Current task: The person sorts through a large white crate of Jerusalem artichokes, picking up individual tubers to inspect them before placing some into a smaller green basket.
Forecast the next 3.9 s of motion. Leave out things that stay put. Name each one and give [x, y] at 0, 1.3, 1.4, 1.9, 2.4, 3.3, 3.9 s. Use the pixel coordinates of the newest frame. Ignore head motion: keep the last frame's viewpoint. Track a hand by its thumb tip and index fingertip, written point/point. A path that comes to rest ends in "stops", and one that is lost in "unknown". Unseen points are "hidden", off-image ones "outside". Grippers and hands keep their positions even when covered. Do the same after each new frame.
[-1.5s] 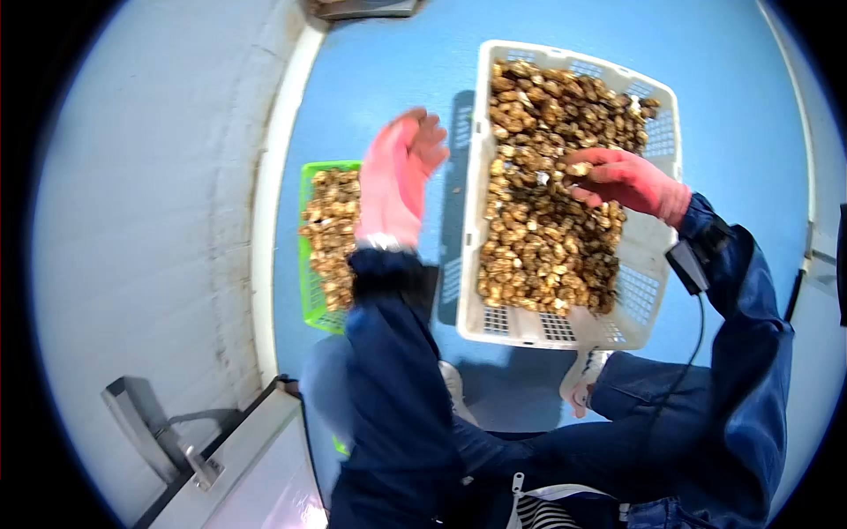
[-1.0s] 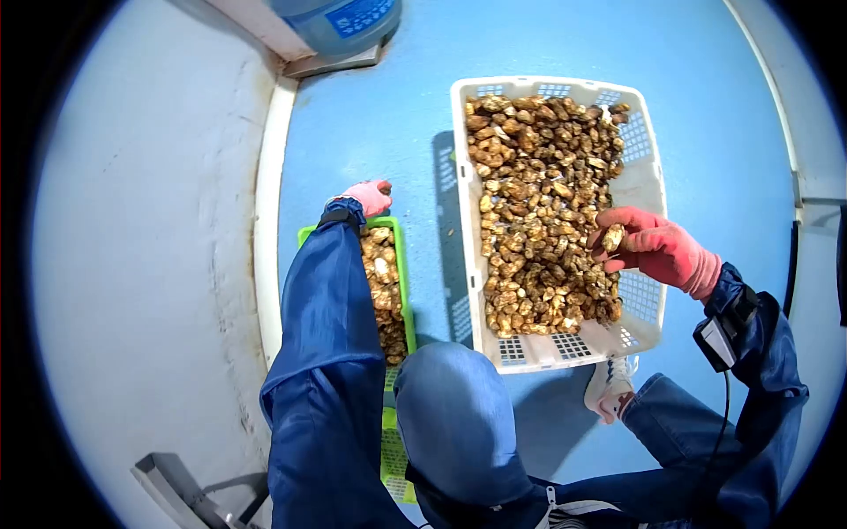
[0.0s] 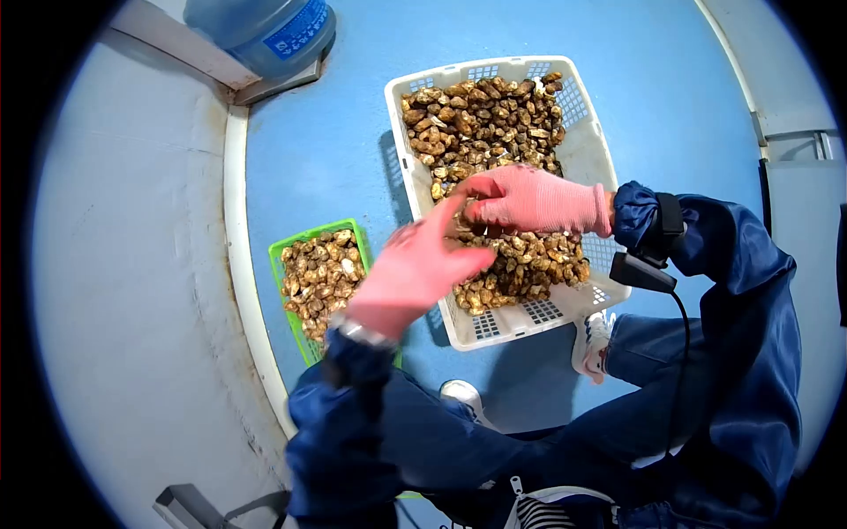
pale brown tuber: hidden [454, 224] [453, 229] [464, 231] [475, 233] hidden hidden
left hand: [483, 252]/[459, 199] [472, 216]/[461, 198] [467, 215]/[454, 198] [476, 214]/[485, 208] [489, 210]/[478, 200] [476, 217]/[480, 208] [457, 220]/[460, 210]
right hand: [475, 209]/[466, 206] [529, 156]/[532, 155] [529, 157]/[534, 156] [512, 156]/[516, 148] [496, 192]/[478, 188] [505, 181]/[507, 185] [479, 163]/[482, 157]

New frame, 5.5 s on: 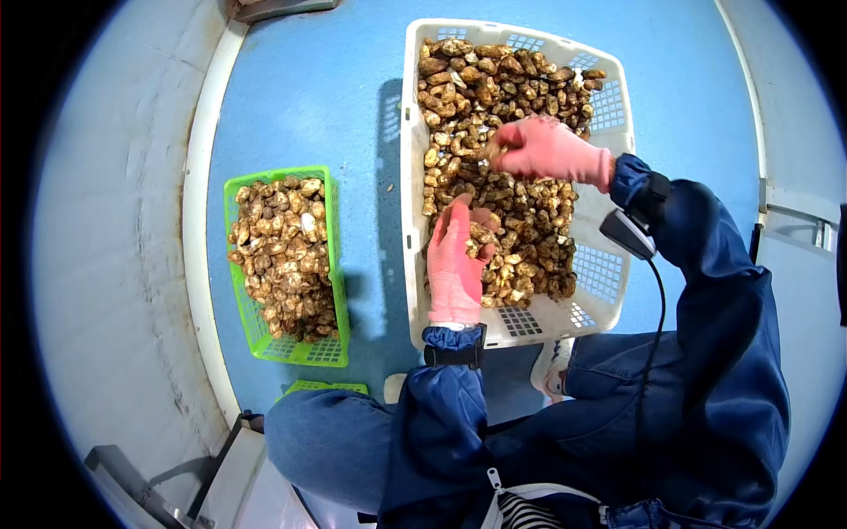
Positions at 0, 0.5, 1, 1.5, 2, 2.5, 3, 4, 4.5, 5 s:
handful of brown tubers: [479, 239] [464, 238] [471, 241] [464, 232] [461, 234] [466, 239] [472, 239] [302, 314] hidden hidden
small brown tuber: hidden hidden hidden hidden hidden hidden [450, 143] [415, 129] [480, 155] [497, 163]
left hand: [455, 202]/[467, 195] [436, 204]/[442, 178] [442, 211]/[459, 200] [427, 214]/[443, 206] [430, 210]/[449, 206] [438, 211]/[456, 205] [442, 213]/[461, 202] [274, 315]/[271, 288] [387, 229]/[390, 210] [307, 282]/[305, 256]
right hand: [494, 166]/[493, 150] [507, 201]/[510, 196] [483, 138]/[483, 138] [468, 176]/[470, 175] [477, 157]/[489, 152] [474, 159]/[474, 150] [467, 141]/[430, 126] [416, 139]/[390, 121] [483, 161]/[460, 146] [508, 165]/[487, 152]

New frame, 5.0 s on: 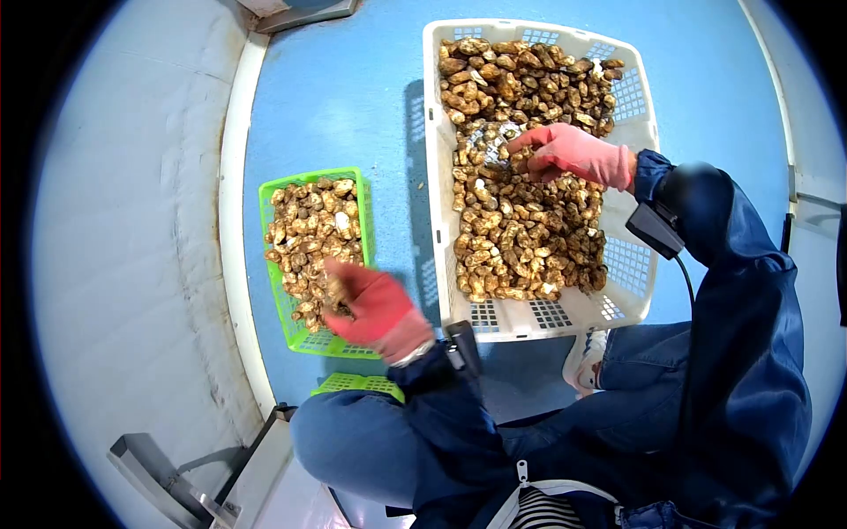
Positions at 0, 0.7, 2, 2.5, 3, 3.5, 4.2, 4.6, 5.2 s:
small brown tuber: [521, 157] hidden [475, 220] [484, 228] [491, 252] [493, 247] [504, 250] [484, 232] [497, 237]
small brown tuber: hidden hidden [502, 152] [500, 154] [490, 191] [480, 227] [474, 238] [472, 243] [478, 244]
left hand: [340, 277]/[339, 252] [472, 226]/[472, 206] [463, 224]/[466, 197] [451, 218]/[476, 201] [481, 230]/[479, 206] [438, 228]/[467, 203] [479, 227]/[479, 204] [455, 225]/[475, 210] [492, 230]/[485, 215]
right hand: [532, 159]/[512, 147] [498, 192]/[486, 172] [509, 134]/[486, 147] [501, 154]/[485, 156] [490, 148]/[478, 141] [496, 156]/[481, 146] [495, 106]/[473, 102] [515, 165]/[500, 156] [573, 141]/[552, 118]

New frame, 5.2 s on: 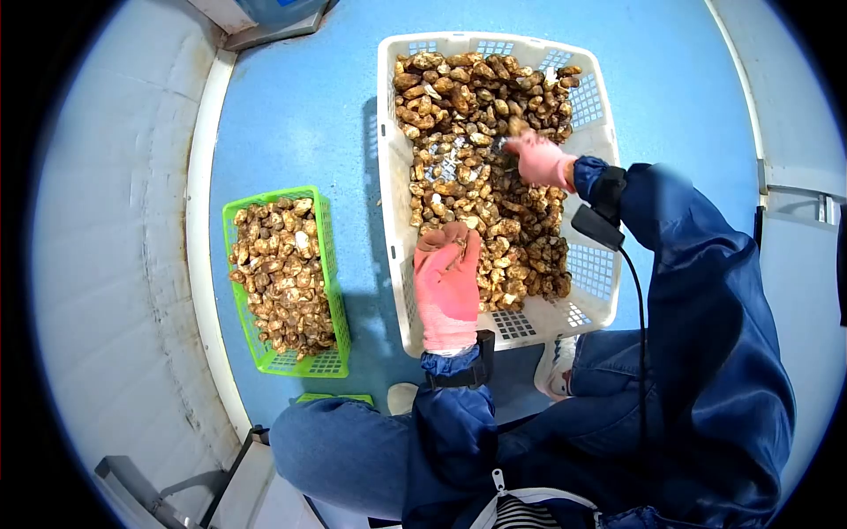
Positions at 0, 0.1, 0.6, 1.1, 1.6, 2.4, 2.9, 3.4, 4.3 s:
left hand: [445, 243]/[438, 228] [429, 239]/[435, 227] [391, 240]/[421, 211] [399, 240]/[425, 216] [458, 233]/[447, 214] [455, 230]/[455, 220] [439, 228]/[461, 225] [448, 229]/[458, 222] [452, 228]/[464, 221]
right hand: [529, 150]/[508, 128] [524, 158]/[496, 142] [524, 138]/[521, 135] [509, 164]/[515, 153] [510, 165]/[516, 157] [487, 199]/[492, 199] [490, 159]/[496, 159] [477, 163]/[478, 159] [481, 105]/[479, 115]

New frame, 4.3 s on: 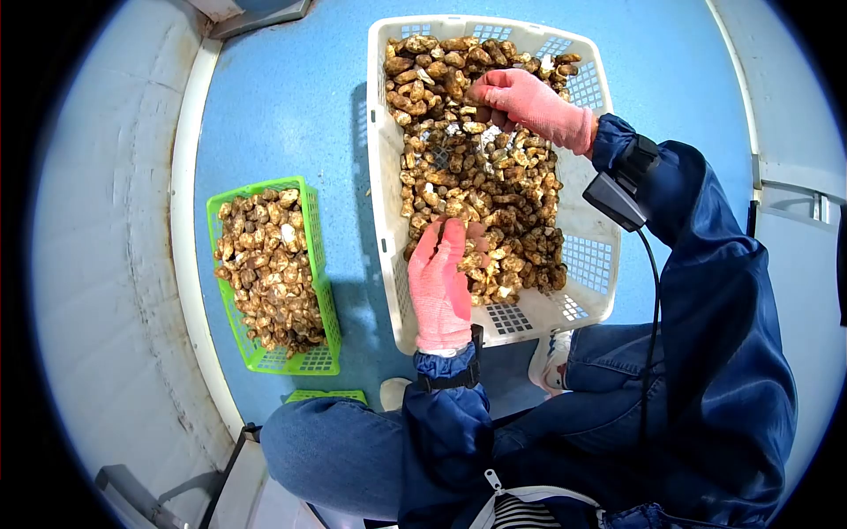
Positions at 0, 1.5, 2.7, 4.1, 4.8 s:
handful of brown tubers: hidden hidden hidden [425, 242] [440, 253]
left hand: [446, 221]/[459, 213] [387, 232]/[406, 206] [401, 232]/[410, 206] [404, 224]/[415, 208] [412, 229]/[424, 217]
right hand: [477, 90]/[475, 101] [540, 156]/[537, 149] [429, 188]/[401, 159] [458, 101]/[451, 77] [465, 147]/[488, 146]

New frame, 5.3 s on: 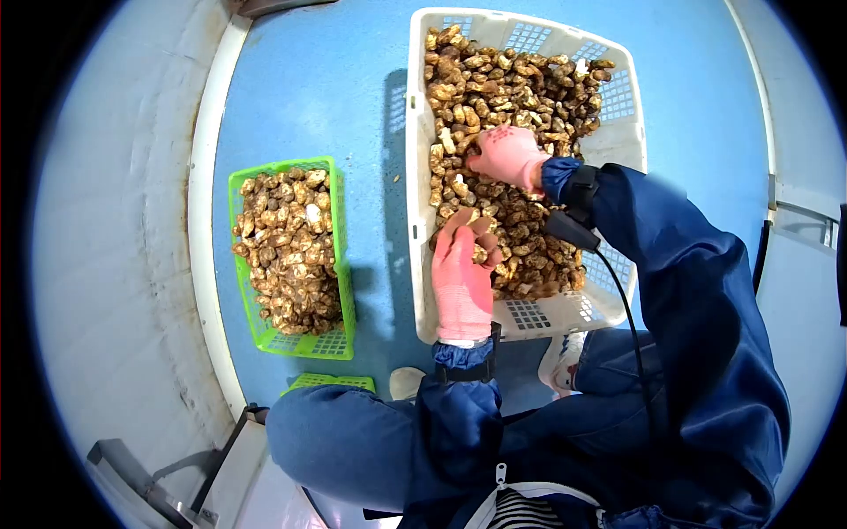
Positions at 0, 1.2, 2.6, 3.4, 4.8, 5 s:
handful of brown tubers: [479, 253] [479, 241] [496, 263] [340, 284] hidden hidden
left hand: [458, 221]/[466, 207] [454, 219]/[465, 210] [496, 234]/[495, 211] [319, 279]/[320, 240] [422, 224]/[449, 190] [418, 225]/[431, 193]
right hand: [475, 157]/[495, 154] [469, 181]/[458, 176] [539, 147]/[536, 139] [514, 124]/[531, 120] [502, 124]/[494, 107] [498, 161]/[478, 150]

